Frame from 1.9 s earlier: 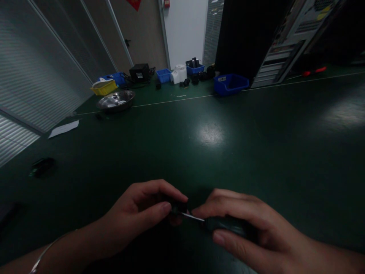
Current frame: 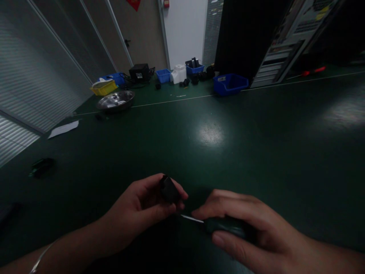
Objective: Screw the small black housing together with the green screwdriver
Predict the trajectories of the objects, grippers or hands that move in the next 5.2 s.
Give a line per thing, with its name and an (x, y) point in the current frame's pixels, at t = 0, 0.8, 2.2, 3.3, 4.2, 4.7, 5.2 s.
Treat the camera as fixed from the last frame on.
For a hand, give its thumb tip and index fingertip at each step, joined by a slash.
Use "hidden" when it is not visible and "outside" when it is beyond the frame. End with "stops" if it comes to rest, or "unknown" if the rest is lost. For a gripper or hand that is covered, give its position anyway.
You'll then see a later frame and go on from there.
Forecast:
small black housing: (169, 190) (178, 203) (171, 199) (173, 201) (175, 214) (171, 203) (173, 204)
green screwdriver: (221, 227) (220, 225) (219, 219) (220, 224) stops
left hand: (180, 206)/(183, 197) (173, 209)/(196, 198) (173, 207)/(182, 196) (178, 209)/(184, 204) (177, 219)/(190, 214) (177, 210)/(184, 201) (177, 213)/(185, 204)
right hand: (214, 241)/(196, 229) (212, 234)/(192, 217) (212, 224)/(198, 208) (212, 231)/(193, 214) (215, 234)/(195, 219) (213, 229)/(194, 216) (212, 230)/(193, 218)

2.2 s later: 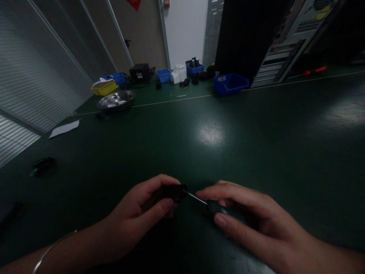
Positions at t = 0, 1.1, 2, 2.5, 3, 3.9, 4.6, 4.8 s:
small black housing: (174, 193) (176, 195) (178, 207) (174, 197) (176, 199) (177, 201) stops
green screwdriver: (221, 212) (223, 216) (223, 215) (223, 216) (223, 217) stops
left hand: (176, 201)/(184, 191) (181, 203)/(187, 199) (180, 213)/(193, 207) (180, 203)/(186, 195) (180, 206)/(187, 199) (179, 209)/(188, 200) stops
right hand: (215, 217)/(200, 201) (215, 223)/(196, 207) (218, 226)/(198, 211) (216, 222)/(197, 209) (215, 223)/(196, 211) (216, 228)/(199, 216) (198, 229)/(184, 211) (210, 228)/(193, 214)

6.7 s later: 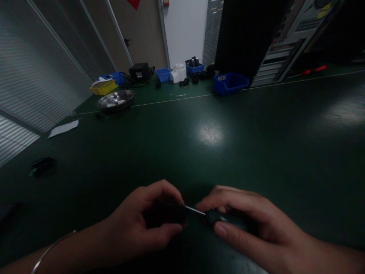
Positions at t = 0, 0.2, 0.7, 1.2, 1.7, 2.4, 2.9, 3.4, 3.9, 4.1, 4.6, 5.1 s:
small black housing: (172, 213) (170, 209) (174, 193) (172, 202) (173, 195) (171, 198) (173, 202) (174, 204) (175, 205) (175, 203) (173, 204) (166, 206)
left hand: (180, 231)/(183, 214) (180, 227)/(180, 210) (175, 200)/(187, 186) (173, 204)/(182, 205) (175, 197)/(188, 194) (179, 208)/(181, 196) (181, 214)/(184, 203) (181, 216)/(185, 204) (181, 218)/(186, 207) (182, 217)/(186, 205) (177, 215)/(184, 204) (173, 216)/(173, 207)
right hand: (214, 225)/(199, 213) (214, 223)/(197, 212) (214, 225)/(198, 214) (215, 226)/(199, 214) (214, 223)/(198, 208) (213, 225)/(195, 212) (216, 229)/(202, 224) (216, 232)/(202, 227) (217, 233)/(203, 228) (208, 227)/(195, 219) (217, 228)/(201, 224) (217, 225)/(200, 217)

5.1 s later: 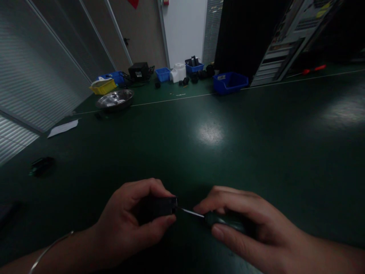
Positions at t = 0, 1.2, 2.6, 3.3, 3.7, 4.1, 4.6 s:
small black housing: (164, 206) (166, 201) (168, 203) (172, 210) (170, 206) (172, 210) (170, 206)
left hand: (171, 217)/(171, 207) (165, 208)/(178, 204) (167, 210)/(180, 205) (169, 221)/(181, 215) (169, 212)/(182, 207) (167, 219)/(181, 214) (168, 215)/(184, 207)
right hand: (215, 226)/(198, 218) (214, 229)/(197, 218) (215, 231)/(197, 221) (217, 241)/(202, 237) (215, 230)/(201, 227) (214, 235)/(200, 231) (202, 228)/(192, 222)

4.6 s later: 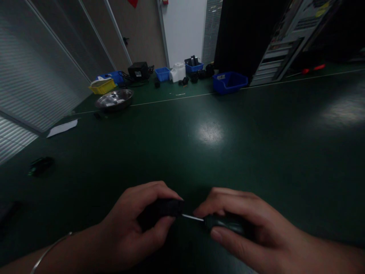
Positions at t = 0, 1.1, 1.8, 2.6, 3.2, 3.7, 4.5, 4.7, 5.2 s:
right hand: (201, 229)/(190, 223) (186, 236)/(177, 220) (214, 230)/(196, 224) (216, 233)/(200, 231) (215, 234)/(201, 231) (214, 231)/(200, 230) (215, 234)/(201, 233) (214, 234)/(198, 230) (213, 232)/(200, 230)

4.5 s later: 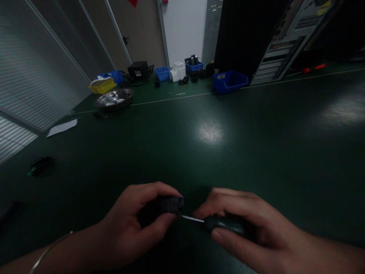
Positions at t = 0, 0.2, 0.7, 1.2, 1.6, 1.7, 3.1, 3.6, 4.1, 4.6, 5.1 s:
left hand: (170, 213)/(182, 203) (170, 213)/(181, 204) (172, 217)/(183, 208) (172, 223)/(183, 214) (173, 222)/(184, 214) (173, 222)/(184, 214) (172, 218)/(183, 210) (172, 217)/(183, 209) (171, 216)/(183, 207) stops
right hand: (215, 235)/(202, 234) (215, 235)/(199, 231) (213, 233)/(200, 231) (207, 236)/(195, 227) (208, 235)/(195, 229) (212, 235)/(199, 234) (216, 230)/(201, 228) (213, 231)/(200, 231) (215, 234)/(199, 229) (217, 233)/(201, 231) (217, 234)/(202, 232)

